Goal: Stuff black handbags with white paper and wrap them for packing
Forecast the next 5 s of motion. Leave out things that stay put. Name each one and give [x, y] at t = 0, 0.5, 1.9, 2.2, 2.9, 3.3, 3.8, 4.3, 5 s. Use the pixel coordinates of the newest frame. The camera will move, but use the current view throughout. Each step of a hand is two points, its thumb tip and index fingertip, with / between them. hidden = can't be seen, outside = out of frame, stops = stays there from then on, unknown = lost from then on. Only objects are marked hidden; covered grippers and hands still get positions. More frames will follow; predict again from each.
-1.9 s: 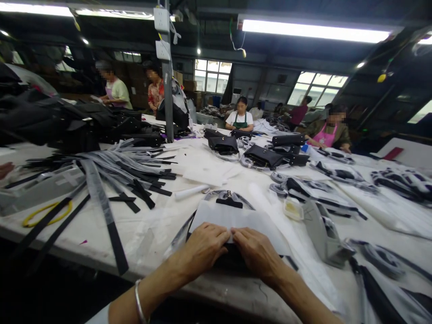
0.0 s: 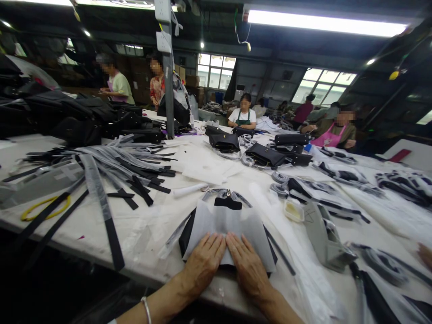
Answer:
translucent white wrapping sheet: [227, 229] [227, 229] [227, 226] [226, 233] [226, 241] [227, 242] [228, 240] [227, 248] [227, 252]
left hand: [218, 255]/[227, 243] [216, 258]/[227, 244] [229, 273]/[233, 247] [233, 275]/[233, 248] [224, 226]/[227, 226] [224, 222]/[221, 221] [222, 216]/[219, 219] [210, 213]/[214, 215] [222, 233]/[231, 239]
right hand: [238, 261]/[224, 239] [225, 249]/[224, 231] [236, 242]/[229, 237] [231, 200]/[228, 197] [227, 218]/[225, 223] [228, 215]/[229, 222] [235, 210]/[242, 198] [234, 213]/[235, 223] [228, 220]/[228, 218]

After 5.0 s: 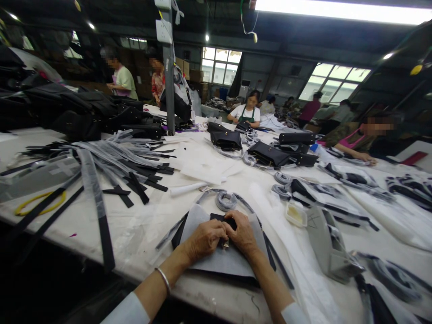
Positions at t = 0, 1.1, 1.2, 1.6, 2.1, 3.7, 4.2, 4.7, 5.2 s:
translucent white wrapping sheet: [223, 257] [204, 232] [202, 231] [206, 234] [206, 233] hidden [208, 220] [220, 235] [225, 234]
left hand: [218, 236]/[227, 242] [225, 274]/[227, 258] [225, 274]/[227, 257] [223, 263]/[223, 259] [222, 261]/[226, 254] unknown
right hand: [226, 222]/[226, 220] [224, 248]/[222, 251] [224, 255]/[220, 256] [225, 247]/[224, 253] [226, 243]/[226, 247] [212, 180]/[207, 173] [241, 254]/[224, 236] [223, 274]/[219, 241] [226, 280]/[220, 242]

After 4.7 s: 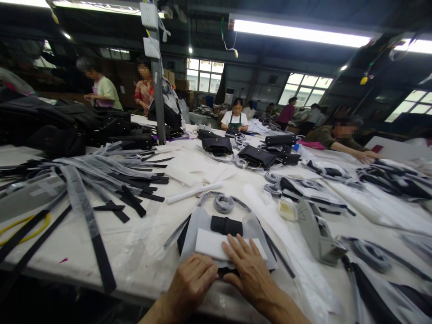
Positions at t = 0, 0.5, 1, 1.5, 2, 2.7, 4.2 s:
left hand: [218, 271]/[224, 266] [226, 262]/[228, 242] [227, 264]/[234, 244] [232, 272]/[235, 244] [217, 238]/[222, 233] [209, 209]/[206, 205] [217, 268]/[227, 245]
right hand: [229, 275]/[222, 244] [232, 281]/[223, 244] [238, 224]/[238, 222] [244, 222]/[243, 224] [222, 259]/[217, 237] [226, 256]/[220, 234] [229, 258]/[224, 242]

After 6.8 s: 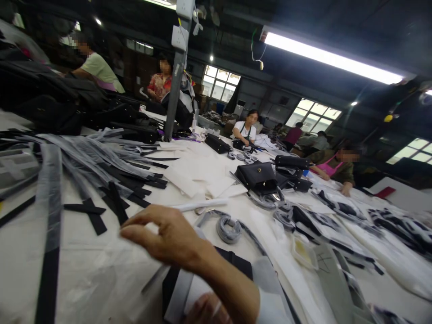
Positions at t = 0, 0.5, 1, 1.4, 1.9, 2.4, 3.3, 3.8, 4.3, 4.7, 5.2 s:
black handbag with wrapped strap: hidden hidden hidden [226, 295] [233, 301] [231, 290] [231, 295] [231, 294] [230, 288] [231, 291] [232, 292]
translucent white wrapping sheet: hidden hidden hidden [221, 283] [234, 288] [232, 280] [232, 283] [231, 282] [230, 276] [231, 278] [232, 282]
white rectangular foam pad: hidden hidden hidden [238, 303] [245, 303] [236, 296] [237, 298] [234, 295] [233, 291] [233, 292] [230, 299]
rolled white paper tube: [199, 204] [191, 212] [186, 202] [274, 270] outside outside outside outside outside outside outside

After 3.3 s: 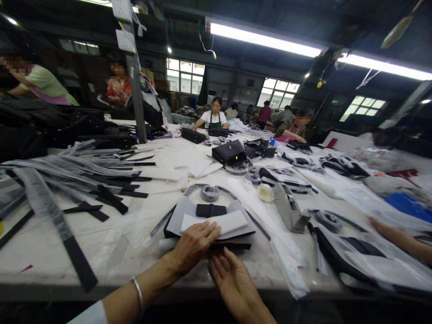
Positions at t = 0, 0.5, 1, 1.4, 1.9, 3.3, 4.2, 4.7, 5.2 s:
black handbag with wrapped strap: [210, 224] [209, 223] [209, 222] [209, 222] [209, 222] [204, 201] [215, 214] [220, 220] [218, 220]
translucent white wrapping sheet: [210, 219] [209, 218] [209, 217] [209, 216] [209, 217] [206, 192] [214, 207] [219, 215] [217, 215]
white rectangular foam pad: [214, 225] [212, 224] [213, 224] [211, 223] [209, 225] hidden [217, 213] [224, 223] [222, 223]
rolled white paper tube: [206, 246] [205, 243] [202, 243] [201, 240] [199, 246] [199, 214] [194, 235] [198, 241] [195, 240]
strip of clear tape: hidden hidden hidden hidden hidden [240, 212] [245, 221] [236, 212] [234, 211]
left hand: [210, 238]/[220, 230] [208, 243]/[221, 233] [218, 244]/[224, 233] [215, 238]/[224, 229] [214, 242]/[222, 232] [196, 209]/[202, 196] [225, 225]/[233, 216] [233, 235]/[237, 226] [230, 236]/[235, 227]
right hand: [223, 246]/[221, 246] [230, 231]/[223, 233] [227, 231]/[220, 239] [225, 229]/[220, 239] [269, 194]/[267, 194] [245, 210]/[244, 213] [248, 224]/[242, 220] [229, 201]/[231, 200] [231, 200]/[231, 199]

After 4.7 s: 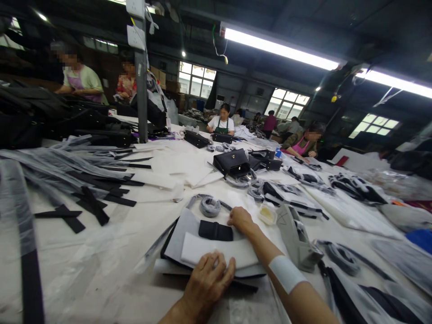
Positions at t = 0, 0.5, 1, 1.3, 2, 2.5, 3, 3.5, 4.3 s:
rolled white paper tube: [186, 268] [182, 266] [181, 266] [181, 267] [180, 266] [180, 266] [179, 265] [179, 267] [175, 265]
strip of clear tape: [234, 234] [232, 233] [239, 234] [236, 243] [236, 238] [233, 241] [234, 243] [236, 250] [236, 254]
left hand: [228, 273]/[234, 260] [224, 272]/[231, 259] [222, 271]/[231, 259] [223, 275]/[231, 261] [225, 274]/[232, 259] [225, 276]/[232, 261] [224, 276]/[231, 262] [225, 279]/[236, 266] [220, 281]/[233, 271]
right hand: [227, 219]/[229, 218] [229, 219]/[229, 217] [239, 221]/[240, 222] [239, 254]/[236, 260] [241, 228]/[234, 229] [234, 228]/[237, 230] [240, 251]/[235, 246] [248, 288]/[241, 282] outside

